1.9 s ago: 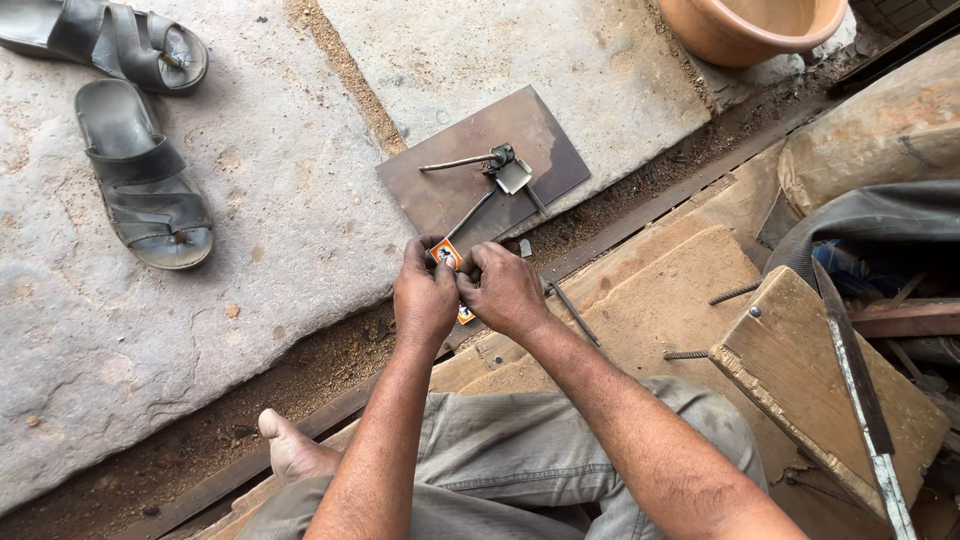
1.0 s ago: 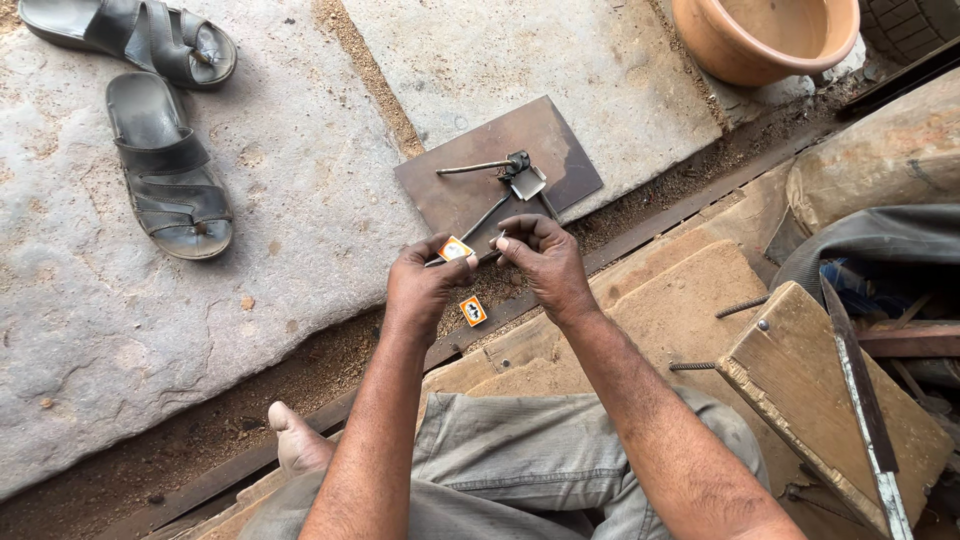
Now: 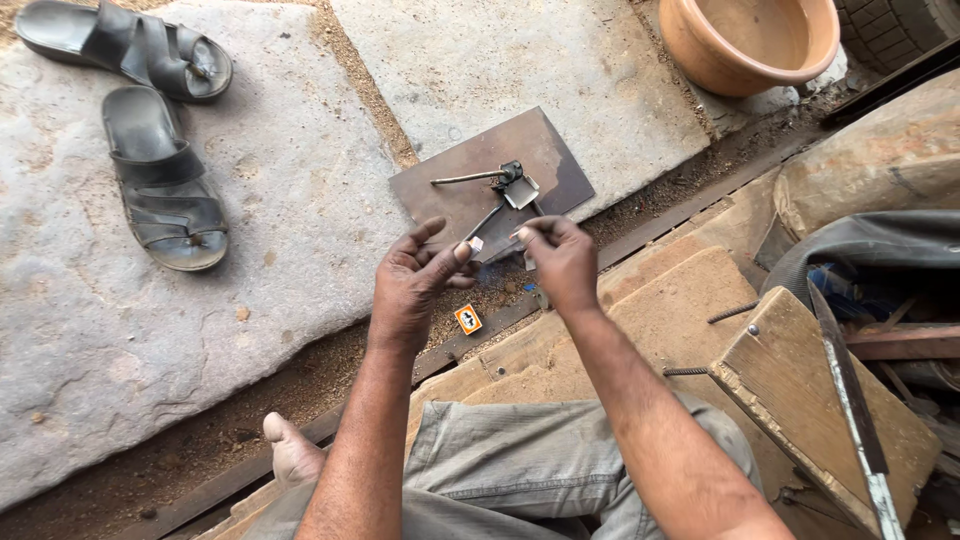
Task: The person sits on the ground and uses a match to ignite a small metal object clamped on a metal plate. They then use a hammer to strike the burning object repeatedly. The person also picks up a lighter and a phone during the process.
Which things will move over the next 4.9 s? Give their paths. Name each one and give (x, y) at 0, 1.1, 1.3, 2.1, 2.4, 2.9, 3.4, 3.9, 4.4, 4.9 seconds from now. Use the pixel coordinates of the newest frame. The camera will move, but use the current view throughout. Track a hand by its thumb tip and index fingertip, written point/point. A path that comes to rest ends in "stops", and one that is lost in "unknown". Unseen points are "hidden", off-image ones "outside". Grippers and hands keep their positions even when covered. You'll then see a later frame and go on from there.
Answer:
orange matchbox: (473, 247) (452, 245) (457, 242) stops
matchstick: (514, 234) (527, 209) (528, 208) (530, 207) (531, 207) (530, 206) (531, 205) (533, 207) (547, 200) (545, 187)
left hand: (461, 251)/(443, 220) (440, 233)/(454, 237) (442, 232)/(454, 241) (437, 229)/(456, 248) stops
right hand: (524, 235)/(524, 230) (538, 210)/(542, 207) (538, 208)/(542, 207) (540, 208)/(543, 210) (542, 206)/(544, 210) (542, 207)/(544, 211) (542, 206)/(544, 210) (545, 208)/(547, 213) (557, 201)/(560, 205) (555, 187)/(560, 187)

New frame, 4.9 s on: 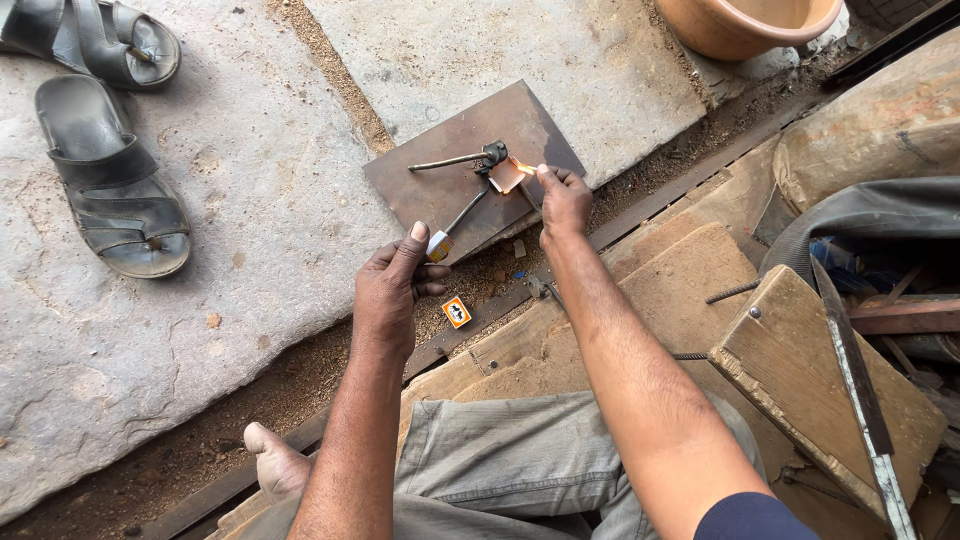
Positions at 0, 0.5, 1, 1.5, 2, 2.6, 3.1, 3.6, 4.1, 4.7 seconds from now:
orange matchbox: (438, 246) (438, 244) (437, 244) (437, 245) (473, 270) (442, 264) (442, 262) (432, 258) (429, 247) (431, 249)
matchstick: (530, 171) (520, 156) (515, 156) hidden hidden hidden hidden hidden hidden hidden
left hand: (417, 230)/(430, 246) (419, 230)/(432, 246) (417, 228)/(433, 245) (418, 230)/(434, 245) (467, 261)/(461, 274) (431, 253)/(428, 254) (425, 249)/(427, 259) (430, 259)/(417, 243) (441, 264)/(418, 241) (442, 262)/(417, 240)
right hand: (540, 171)/(545, 171) (532, 153)/(534, 155) (524, 159)/(528, 162) (562, 151)/(565, 150) (469, 291)/(472, 247) (445, 284)/(446, 252) (455, 275)/(458, 269) (476, 256)/(480, 248) (540, 180)/(539, 176) (533, 172)/(535, 168)

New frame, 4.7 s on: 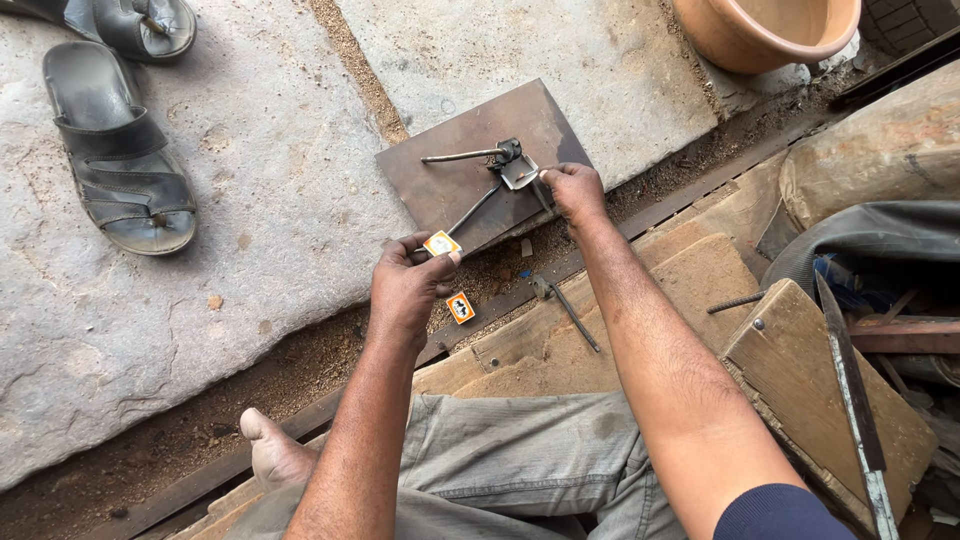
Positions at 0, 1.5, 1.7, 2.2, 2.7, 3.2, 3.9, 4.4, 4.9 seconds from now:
right hand: (545, 176)/(546, 172) (541, 162)/(546, 159) (541, 163)/(543, 160) (539, 161)/(541, 162) (555, 154)/(551, 156) (549, 167)/(541, 158) (570, 223)/(568, 217) (526, 250)/(534, 247) (545, 237)/(545, 230)

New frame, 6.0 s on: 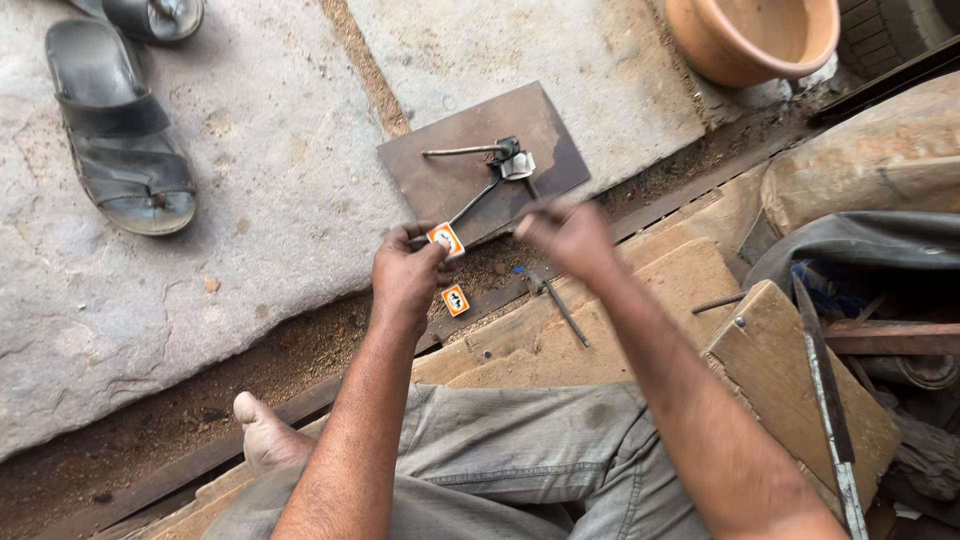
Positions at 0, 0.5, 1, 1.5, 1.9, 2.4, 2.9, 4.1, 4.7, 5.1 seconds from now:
matchstick: hidden hidden hidden hidden (465, 261) (481, 249) (483, 250) (486, 231) (503, 218) (515, 204)
left hand: (444, 250)/(433, 228) (440, 243)/(436, 243) (423, 235)/(420, 241) (451, 252)/(436, 233) (438, 253)/(435, 225) (445, 252)/(424, 231) (445, 235)/(439, 231) (452, 236)/(443, 226) (454, 238)/(442, 221) (440, 233)/(424, 217)
right hand: (516, 231)/(520, 218) (462, 271)/(472, 242) (461, 267)/(466, 248) (463, 267)/(474, 266) (472, 267)/(482, 269) (490, 254)/(485, 244) (491, 245)/(492, 227) (495, 234)/(494, 229) (514, 231)/(513, 224) (526, 203)/(529, 201)

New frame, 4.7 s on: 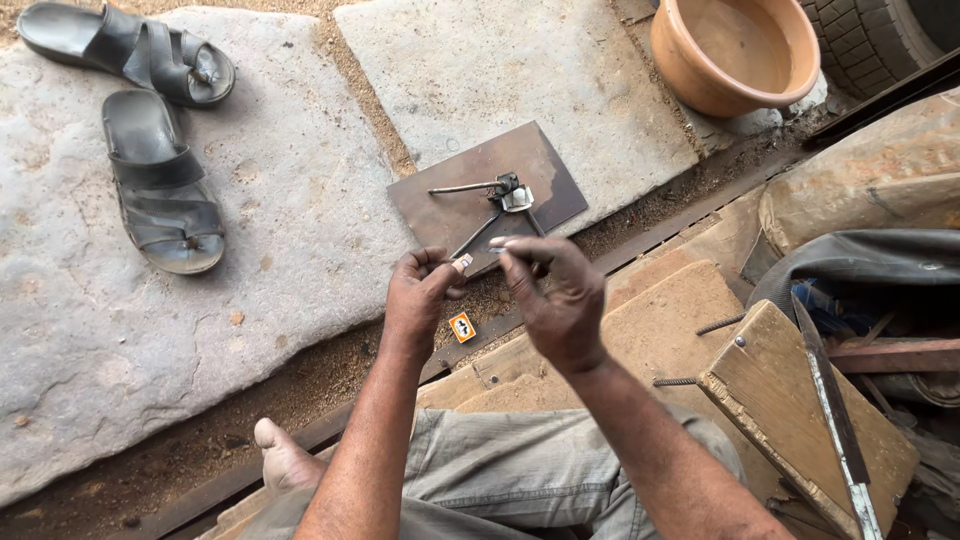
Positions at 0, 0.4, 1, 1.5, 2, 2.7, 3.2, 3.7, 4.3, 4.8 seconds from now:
matchstick: (497, 249) (515, 234) (520, 211) (519, 211) (518, 211) (522, 210) (522, 210) (523, 208) (522, 209) (527, 215)
right hand: (507, 261)/(506, 254) (526, 233)/(528, 231) (530, 212)/(533, 214) (528, 211)/(532, 213) (529, 210)/(532, 216) (532, 209)/(535, 214) (533, 210)/(534, 215) (534, 208)/(535, 214) (533, 210)/(535, 211) (536, 221)/(539, 223)

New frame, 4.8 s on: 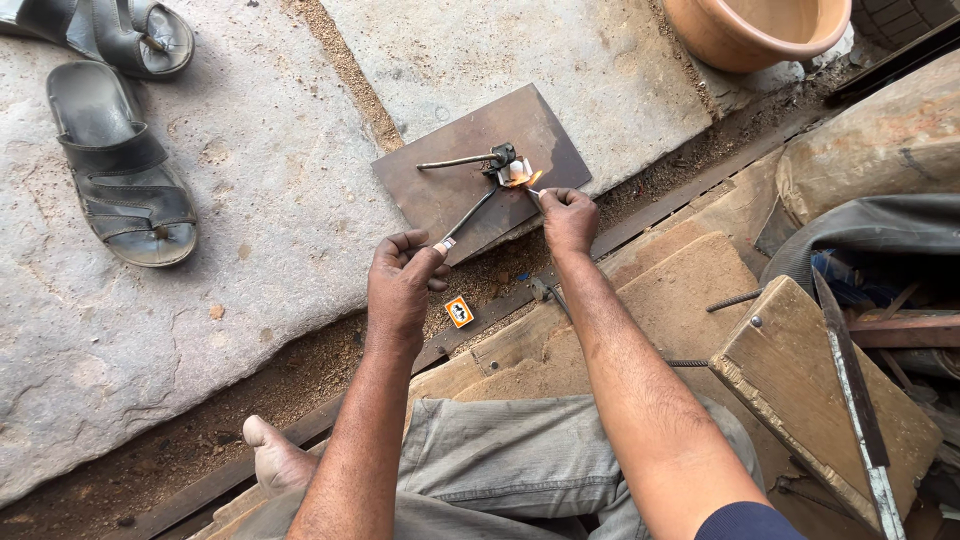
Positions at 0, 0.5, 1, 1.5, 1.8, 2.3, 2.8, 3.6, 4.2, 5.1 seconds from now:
orange matchbox: (444, 246) (446, 243) (446, 245) (445, 244) (444, 244) (446, 241) (413, 234) (412, 249) hidden hidden
left hand: (439, 249)/(423, 234) (440, 246)/(425, 233) (441, 248)/(426, 233) (439, 247)/(425, 232) (438, 247)/(423, 233) (440, 244)/(424, 230) (408, 234)/(411, 225) (395, 240)/(419, 232) (451, 309)/(449, 305) (512, 378)/(502, 359)
right hand: (542, 197)/(545, 198) (537, 189)/(540, 193) (535, 188)/(539, 193) (535, 188)/(539, 195) (536, 190)/(537, 195) (549, 170)/(550, 167) (520, 225)/(522, 215) (467, 317)/(462, 316) (507, 342)/(507, 328) outside

